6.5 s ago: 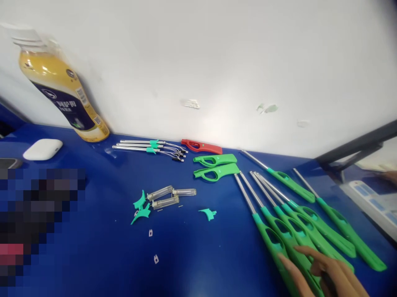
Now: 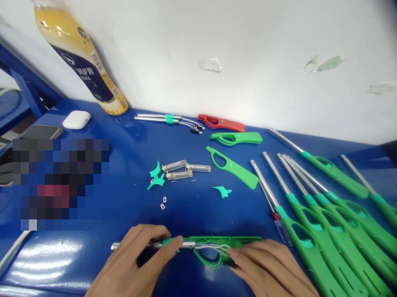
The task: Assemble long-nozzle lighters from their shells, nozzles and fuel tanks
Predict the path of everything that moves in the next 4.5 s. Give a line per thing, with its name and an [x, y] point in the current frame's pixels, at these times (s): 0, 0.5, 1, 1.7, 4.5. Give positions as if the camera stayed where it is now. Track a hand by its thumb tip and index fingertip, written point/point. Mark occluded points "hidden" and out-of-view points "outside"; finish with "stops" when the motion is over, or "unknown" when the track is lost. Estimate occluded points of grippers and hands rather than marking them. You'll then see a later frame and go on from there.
open green lighter shell half: [225, 246] [221, 247] [221, 246] [223, 245] [233, 246]
left hand: [152, 254]/[178, 240] [139, 256]/[180, 237] [137, 258]/[183, 234] [155, 251]/[190, 239] unknown

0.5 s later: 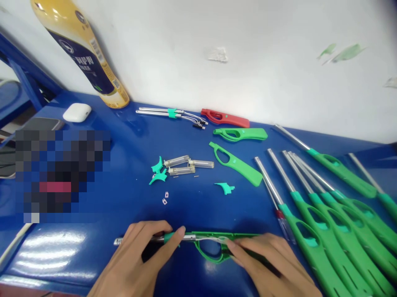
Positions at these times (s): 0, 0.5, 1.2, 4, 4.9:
open green lighter shell half: [223, 243] [223, 242] [225, 241] [236, 243] [235, 240]
metal nozzle with teal collar and wires: [167, 238] [167, 236] [167, 235] hidden [166, 229]
teal plastic trigger: [226, 188] [226, 188] [226, 188] hidden [222, 247]
left hand: [140, 250]/[182, 232] [139, 252]/[184, 229] [157, 245]/[192, 234] unknown

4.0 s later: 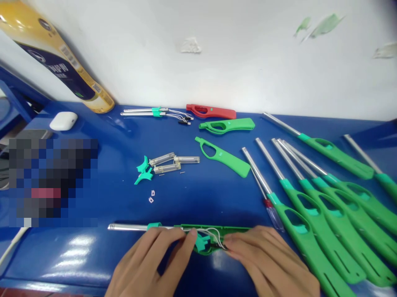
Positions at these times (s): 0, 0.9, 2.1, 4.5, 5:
open green lighter shell half: [218, 235] [220, 233] [217, 232] [222, 225] [219, 227]
teal plastic trigger: hidden [210, 240] [209, 237] [207, 227] [205, 229]
right hand: [241, 248]/[230, 250] [240, 269]/[226, 250] [241, 268]/[227, 248] unknown

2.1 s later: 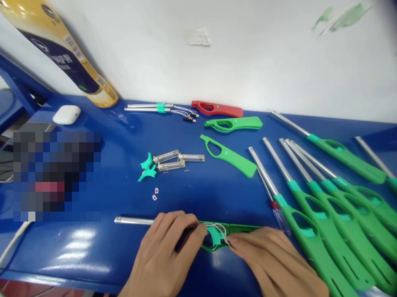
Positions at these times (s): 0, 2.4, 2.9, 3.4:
open green lighter shell half: [222, 232] [227, 225] [224, 227] [221, 228]
teal plastic trigger: [215, 237] [212, 226] [211, 229] [211, 229]
left hand: [190, 233]/[205, 229] [198, 233]/[206, 219] unknown

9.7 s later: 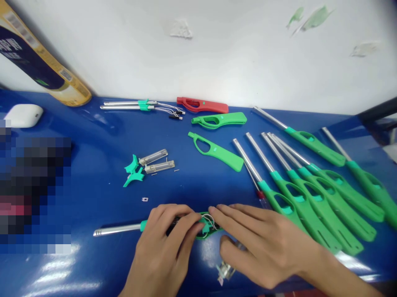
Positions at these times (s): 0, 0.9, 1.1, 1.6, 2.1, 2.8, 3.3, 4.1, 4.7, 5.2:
open green lighter shell half: [213, 223] [214, 223] [214, 223] [217, 221] [218, 221] [217, 222] [222, 222] [221, 228] [219, 226] [220, 225]
metal nozzle with teal collar and wires: [144, 226] [148, 225] [148, 225] [150, 225] [150, 225] [152, 226] [152, 225] [157, 227] [154, 221] [159, 219]
teal plastic trigger: [205, 226] [208, 224] [209, 224] [211, 223] [212, 223] [213, 226] stops
clear fuel tank: [228, 268] [234, 271] [236, 268] [231, 245] [230, 244] [228, 243] [238, 232] [249, 258] [246, 249] [250, 245]
small pale pink valve lever: [220, 280] [223, 287] [225, 285] [222, 260] [221, 259] [219, 257] [230, 243] [244, 268] [242, 260] [246, 251]
left hand: [191, 221]/[202, 220] [188, 219]/[198, 217] [188, 220]/[199, 219] [186, 224]/[199, 222] [185, 224]/[200, 218] [181, 228]/[200, 220] [181, 225]/[201, 219] [164, 227]/[187, 223] [166, 223]/[186, 224] [178, 217]/[188, 222]
right hand: [227, 243]/[227, 244] [233, 234]/[226, 245] [234, 231]/[223, 239] [232, 214]/[217, 223] [230, 211]/[223, 224] [236, 204]/[222, 227] [241, 205]/[240, 231] [242, 234]/[243, 257] [245, 228]/[242, 250] [241, 223]/[244, 247]

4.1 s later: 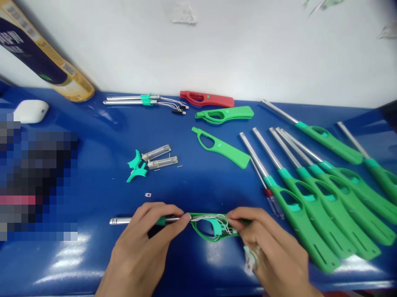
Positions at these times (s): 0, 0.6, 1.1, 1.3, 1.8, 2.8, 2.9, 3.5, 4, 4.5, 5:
clear fuel tank: [254, 257] [251, 248] [255, 244] [256, 244] [256, 245] [258, 250] stops
small pale pink valve lever: [249, 267] [246, 259] [252, 251] [251, 251] [252, 253] [254, 260] stops
left hand: [167, 223]/[190, 219] [170, 219]/[190, 220] [182, 213]/[192, 218] [181, 214]/[190, 225] [178, 217]/[194, 222] [170, 234]/[194, 217] [172, 230]/[196, 214] [170, 231]/[196, 222] [164, 236]/[192, 223] [166, 237]/[192, 222] [171, 234]/[191, 225]
right hand: [247, 232]/[248, 255] [250, 226]/[247, 249] [247, 221]/[249, 246] [248, 224]/[249, 246] [251, 224]/[249, 244] [251, 226]/[251, 248] [251, 227]/[251, 248] [248, 228]/[253, 251] [248, 228]/[252, 249] stops

